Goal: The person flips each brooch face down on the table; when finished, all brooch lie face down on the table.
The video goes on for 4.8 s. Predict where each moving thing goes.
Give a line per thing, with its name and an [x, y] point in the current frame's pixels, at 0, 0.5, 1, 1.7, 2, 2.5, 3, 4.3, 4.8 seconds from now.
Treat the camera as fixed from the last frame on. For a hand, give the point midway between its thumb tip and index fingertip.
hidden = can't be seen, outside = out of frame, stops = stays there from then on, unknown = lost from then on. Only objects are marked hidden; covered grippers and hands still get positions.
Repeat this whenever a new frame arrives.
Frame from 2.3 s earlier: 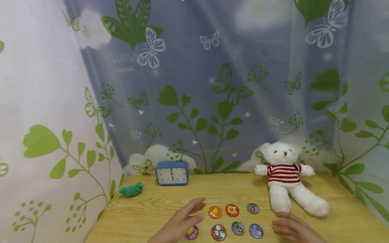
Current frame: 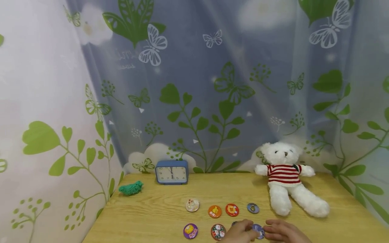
lavender round brooch: [258, 232] [259, 232] [259, 233] [261, 225] [262, 220] [262, 219] [262, 220] [263, 227] [264, 229]
left hand: [254, 224] [258, 226] [257, 226] [258, 218] [257, 215] [255, 209] [256, 213] stops

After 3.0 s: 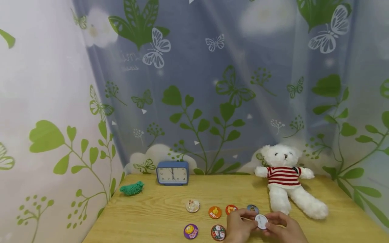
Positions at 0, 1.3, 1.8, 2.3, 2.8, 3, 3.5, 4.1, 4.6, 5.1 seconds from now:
lavender round brooch: [261, 221] [263, 228] [264, 230] stops
left hand: [255, 214] [256, 217] [255, 216] [254, 219] [254, 218] [255, 219] [255, 220] [256, 217] [252, 207] [248, 202]
right hand: [260, 215] [262, 222] [263, 223] [265, 221] [268, 218] [268, 219] [269, 218] [266, 209] [263, 205] [262, 200]

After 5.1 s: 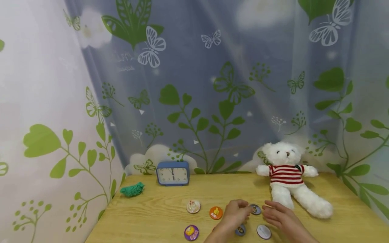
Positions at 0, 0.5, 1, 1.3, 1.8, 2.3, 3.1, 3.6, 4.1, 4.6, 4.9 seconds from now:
right hand: [264, 200] [262, 199] [260, 200] [260, 200] [259, 203] [257, 205] [256, 203] [258, 201] [259, 200] [261, 202] [263, 202]

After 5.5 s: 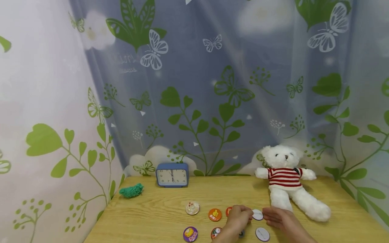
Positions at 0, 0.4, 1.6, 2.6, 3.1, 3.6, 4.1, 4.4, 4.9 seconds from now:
red round brooch: [229, 211] [229, 211] [229, 211] [229, 211] [229, 211] [229, 211] [233, 210] [235, 210] [238, 210]
left hand: [251, 208] [249, 205] [228, 195] [223, 194] [226, 197] [227, 196] [231, 198] [231, 199] [235, 205]
right hand: [263, 204] [263, 203] [245, 198] [243, 197] [241, 199] stops

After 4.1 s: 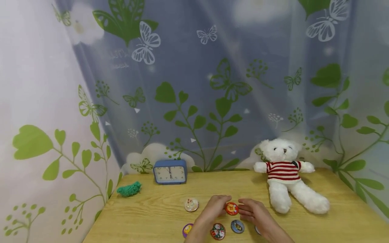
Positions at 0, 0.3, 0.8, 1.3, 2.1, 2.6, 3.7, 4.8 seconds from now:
red round brooch: [232, 208] [233, 207] [236, 207] [236, 205] [237, 202] [237, 201] [237, 201] [235, 206]
left hand: [229, 194] [230, 195] [234, 201] [232, 199] [234, 194] [233, 195] [233, 197] [229, 195]

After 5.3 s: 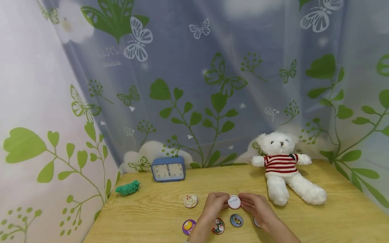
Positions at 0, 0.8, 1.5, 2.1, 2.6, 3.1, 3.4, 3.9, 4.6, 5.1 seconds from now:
left hand: [228, 192] [229, 194] [225, 193] [230, 208] [231, 210] [230, 209] [231, 209] [232, 210] stops
right hand: [239, 190] [237, 189] [238, 191] [240, 206] [239, 210] [242, 210] [242, 209] [242, 209] [241, 211] [240, 213]

